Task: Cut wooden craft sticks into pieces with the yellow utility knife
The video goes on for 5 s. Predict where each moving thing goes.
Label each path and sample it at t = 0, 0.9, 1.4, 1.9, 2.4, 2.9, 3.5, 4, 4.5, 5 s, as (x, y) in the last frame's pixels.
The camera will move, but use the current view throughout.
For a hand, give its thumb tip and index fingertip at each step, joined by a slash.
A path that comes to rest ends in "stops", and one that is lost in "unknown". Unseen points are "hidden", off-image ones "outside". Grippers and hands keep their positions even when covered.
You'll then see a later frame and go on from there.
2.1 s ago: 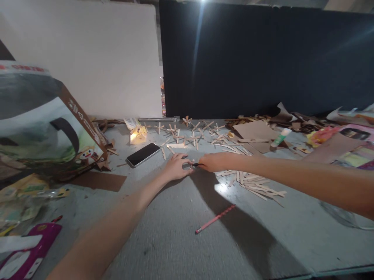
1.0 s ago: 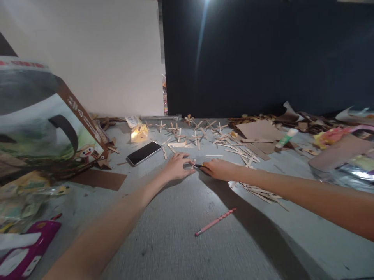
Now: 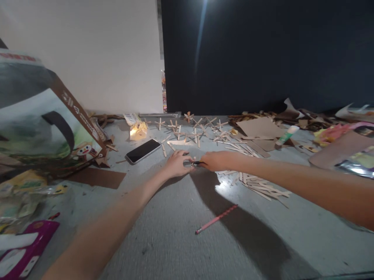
yellow utility knife: (200, 163) (198, 165) (199, 164) (200, 158) (199, 159) (198, 160) (199, 160) (202, 154) (199, 157) (200, 157)
wooden craft stick: (193, 163) (191, 163) (190, 159) (186, 156) (187, 156) (188, 157) (188, 156) (186, 156) (188, 151) (190, 149)
left hand: (194, 170)/(193, 163) (193, 170)/(193, 157) (194, 165)/(191, 154) (190, 160)/(193, 153) (191, 158)/(193, 152) (187, 163)/(191, 153) (189, 160)/(193, 153) (185, 150)/(183, 151) (192, 151)/(186, 156) (192, 151)/(188, 157)
right hand: (199, 165)/(201, 166) (200, 167)/(204, 167) (199, 165)/(204, 164) (199, 160)/(202, 160) (201, 160)/(196, 156) (201, 160)/(194, 157) (201, 161)/(194, 157) (204, 157)/(199, 152) (202, 160)/(196, 154) (202, 160)/(196, 155)

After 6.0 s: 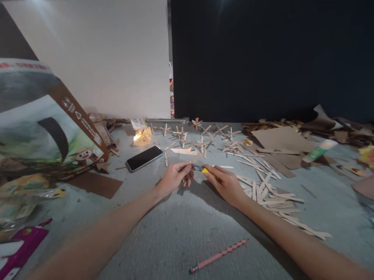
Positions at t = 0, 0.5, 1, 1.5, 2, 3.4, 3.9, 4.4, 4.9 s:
left hand: (194, 166)/(194, 175) (195, 167)/(193, 176) (195, 168)/(193, 178) (197, 169)/(192, 179) (195, 169)/(192, 178) (196, 166)/(191, 175) (195, 166)/(192, 174) (196, 171)/(194, 157) (198, 176)/(196, 157)

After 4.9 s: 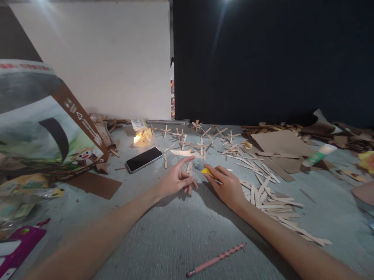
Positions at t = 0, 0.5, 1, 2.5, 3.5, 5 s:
yellow utility knife: (206, 171) (206, 173) (208, 175) (203, 175) (200, 178) (197, 177)
left hand: (197, 178)/(195, 159) (196, 176)/(192, 159) (191, 169)/(188, 175) (189, 174)/(191, 176) (186, 172)/(187, 174) (187, 173)/(188, 174)
right hand: (206, 175)/(203, 167) (208, 176)/(202, 173) (206, 177)/(205, 170) (208, 180)/(201, 169) (204, 184)/(198, 173) (203, 183)/(197, 171)

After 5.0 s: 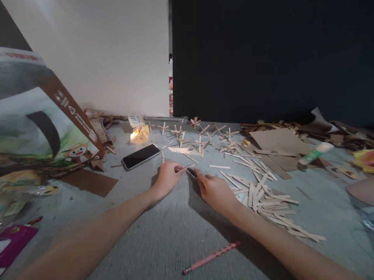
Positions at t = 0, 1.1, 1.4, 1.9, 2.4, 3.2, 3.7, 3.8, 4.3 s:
right hand: (200, 181)/(194, 169) (200, 184)/(194, 168) (201, 187)/(193, 170) (200, 181)/(193, 173) (198, 180)/(193, 174) (199, 184)/(192, 173) (201, 190)/(191, 177) stops

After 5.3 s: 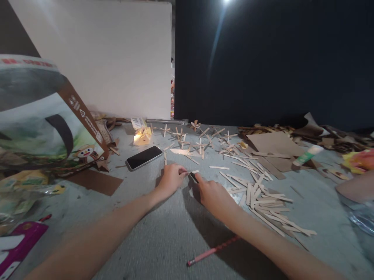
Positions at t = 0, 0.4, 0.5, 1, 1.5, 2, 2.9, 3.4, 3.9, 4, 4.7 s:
yellow utility knife: (194, 178) (202, 179) (201, 178) (205, 164) (204, 170) (202, 172) (202, 170) (204, 171) (201, 172) stops
wooden craft stick: (192, 172) (191, 171) (191, 172) (191, 172) (188, 160) (191, 159) (193, 158) (195, 160) (189, 162) (190, 164) (192, 165)
left hand: (187, 173)/(189, 174) (187, 173)/(188, 174) (187, 173)/(188, 174) (186, 172)/(184, 174) (186, 168)/(185, 167) (190, 165)/(189, 169) (190, 165)/(189, 175) (193, 165)/(191, 174) (200, 172)/(192, 181) (200, 174)/(193, 181) (198, 176)/(191, 182)
right hand: (204, 190)/(196, 178) (200, 178)/(198, 178) (199, 175)/(198, 176) (207, 168)/(202, 160) (205, 174)/(199, 164) (205, 175)/(197, 165) (207, 173)/(197, 163) (208, 172)/(197, 164) (207, 174)/(195, 167) stops

